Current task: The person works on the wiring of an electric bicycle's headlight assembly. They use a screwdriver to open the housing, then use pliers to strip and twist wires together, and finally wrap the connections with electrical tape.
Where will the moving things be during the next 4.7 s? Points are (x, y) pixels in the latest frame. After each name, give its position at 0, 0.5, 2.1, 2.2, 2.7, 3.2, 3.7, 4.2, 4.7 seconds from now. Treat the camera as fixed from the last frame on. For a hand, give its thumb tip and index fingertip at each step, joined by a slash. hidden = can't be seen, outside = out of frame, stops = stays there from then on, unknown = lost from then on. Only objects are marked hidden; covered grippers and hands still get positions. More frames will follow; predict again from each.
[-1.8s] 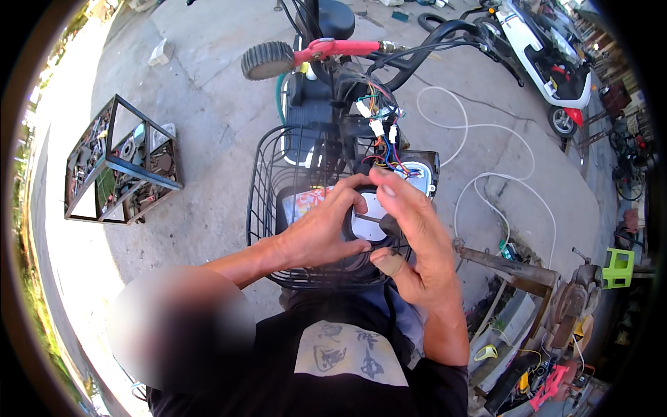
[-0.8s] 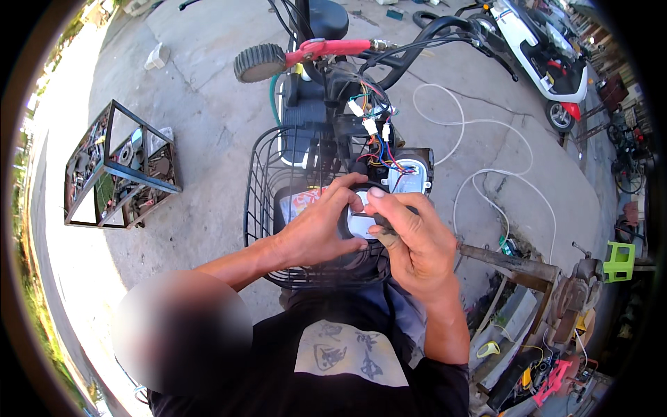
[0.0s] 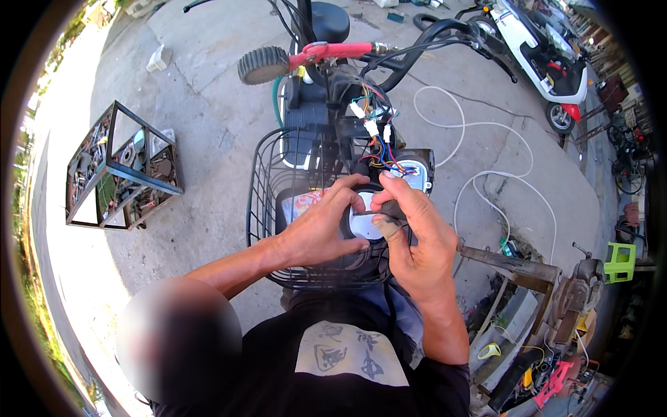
black-handled screwdriver: (386, 210) (431, 221) (416, 222) (417, 217) (417, 219) (431, 233) (434, 238) (482, 236) (534, 380)
round headlight with white back plate: (365, 216) (369, 214) hidden (367, 214) (367, 214) (370, 220) (370, 224) (366, 226) (345, 210)
right hand: (376, 217)/(382, 176) (425, 225)/(444, 190) (417, 231)/(411, 201) (419, 227)/(417, 191) (413, 230)/(420, 183) (415, 242)/(441, 194) (411, 246)/(438, 209) (440, 241)/(487, 210) (520, 384)/(518, 399)

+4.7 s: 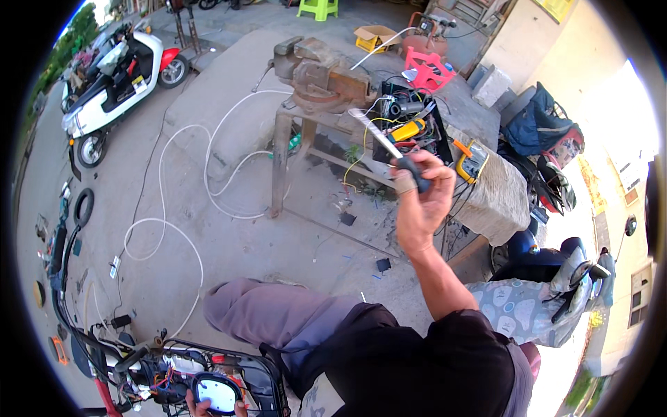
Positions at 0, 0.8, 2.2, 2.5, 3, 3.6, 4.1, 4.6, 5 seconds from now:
black-handled screwdriver: (396, 154) (438, 136) hidden hidden hidden hidden hidden hidden hidden
round headlight with white back plate: (216, 394) (221, 390) (226, 378) (226, 378) (227, 383) (237, 402) (232, 401) (214, 370) (209, 361)
left hand: (239, 406)/(208, 401) (240, 399)/(206, 396) (254, 390)/(207, 385) (255, 390)/(206, 385) (254, 391)/(207, 388) (266, 405)/(218, 401) (262, 404)/(214, 399) (243, 383)/(200, 379) (240, 377)/(196, 377)
right hand: (398, 179)/(423, 176) (443, 140)/(447, 137) (211, 351)/(195, 332) (209, 349)/(194, 329) (299, 250)/(291, 245) (333, 279)/(333, 289) (332, 287)/(332, 297) (309, 226)/(308, 228) (301, 250)/(302, 236)

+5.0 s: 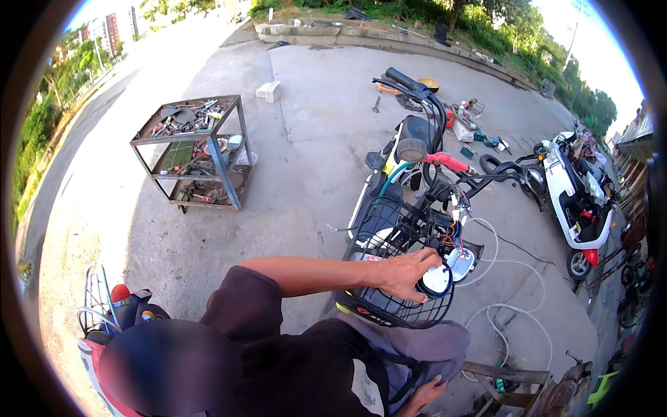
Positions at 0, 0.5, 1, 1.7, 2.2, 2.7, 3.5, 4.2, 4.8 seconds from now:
left hand: (422, 299)/(437, 263) (419, 296)/(433, 259) (419, 297)/(434, 262) (417, 304)/(434, 264) (420, 302)/(434, 263) (426, 234)/(418, 217) (423, 238)/(423, 217) (423, 238)/(421, 221) (425, 244)/(425, 226)
right hand: (444, 376)/(448, 379) (498, 371)/(504, 360) (477, 345)/(479, 341) (457, 277)/(474, 267) (459, 269)/(467, 262) (457, 268)/(470, 266) (460, 269)/(476, 260) (449, 274)/(473, 259) (443, 282)/(468, 265)

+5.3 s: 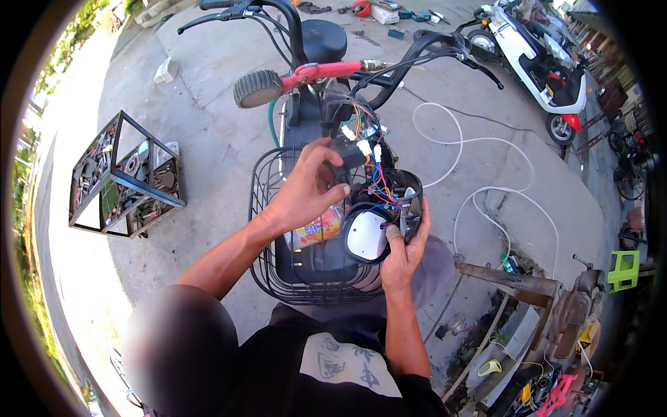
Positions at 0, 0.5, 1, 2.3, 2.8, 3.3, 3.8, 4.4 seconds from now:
round headlight with white back plate: (368, 235) (366, 231) (368, 233) (333, 171) (326, 162) (323, 155) (326, 155) (316, 174)
black headlight housing with wiring: (404, 203) (402, 202) (405, 202) (398, 195) (384, 182) (376, 173) (377, 177) (371, 182)
left hand: (344, 190)/(338, 164) (351, 213)/(336, 170) (353, 265)/(370, 223) (316, 204)/(324, 163) (309, 195)/(316, 161) (310, 190)/(313, 155) (313, 189)/(317, 155) (292, 215)/(305, 176)
right hand: (391, 228)/(420, 196) (389, 228)/(421, 196) (396, 226)/(420, 194) (389, 220)/(406, 194) (377, 210)/(403, 188) (374, 201)/(410, 156) (380, 174)/(379, 150) (390, 192)/(381, 167)

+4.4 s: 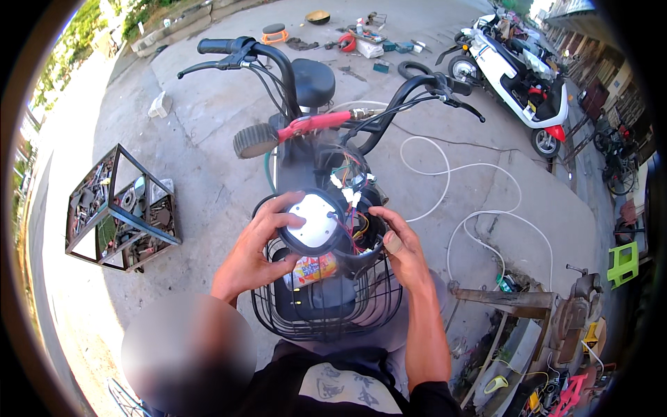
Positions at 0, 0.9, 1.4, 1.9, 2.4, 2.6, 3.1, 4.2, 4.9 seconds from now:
round headlight with white back plate: (312, 221) (306, 232) (310, 235) stops
black headlight housing with wiring: (364, 226) (372, 207) (374, 204) (369, 202) (379, 198) (379, 197) (378, 197) (378, 212) (374, 206)
left hand: (292, 259)/(303, 225) (286, 262)/(298, 235) (299, 269)/(302, 236) (320, 197)/(350, 154) (348, 194)/(364, 175) (346, 194)/(361, 181) (342, 194)/(375, 173) (366, 233)/(367, 182) (348, 212)/(354, 189)
right hand: (381, 235)/(372, 210) (395, 201)/(393, 184) (395, 211)/(395, 177) (396, 205)/(402, 168) (402, 191)/(404, 168) (396, 188)/(396, 169) (392, 184)/(394, 176) (388, 189)/(397, 173) (397, 198)/(396, 178)

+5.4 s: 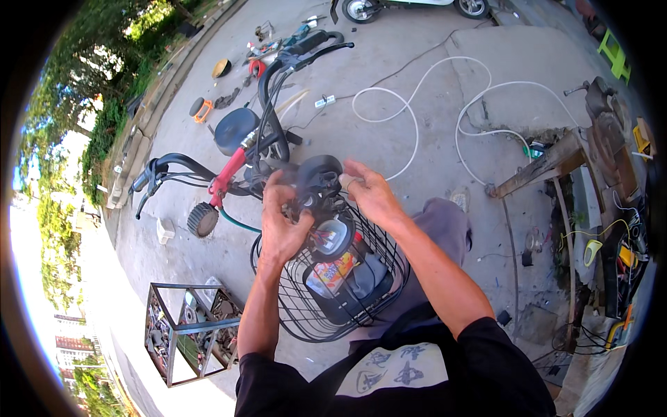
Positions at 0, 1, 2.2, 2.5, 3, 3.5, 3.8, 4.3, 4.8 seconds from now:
round headlight with white back plate: (291, 254) (291, 254) (281, 263) (280, 264) (270, 264) stops
black headlight housing with wiring: (320, 188) (334, 198) (325, 198) (328, 196) (327, 197) stops
left hand: (303, 212)/(291, 196) (264, 213)/(253, 195) (282, 262)/(269, 241) (279, 256)/(267, 235) (267, 229)/(253, 190) (206, 249)/(174, 223) unknown
right hand: (344, 178)/(347, 162) (349, 175)/(327, 186) (342, 171)/(319, 186) (342, 173)/(318, 183) (345, 172)/(320, 186) (345, 174)/(321, 183) (348, 174)/(321, 184) (348, 174)/(327, 180) (346, 175)/(327, 170)

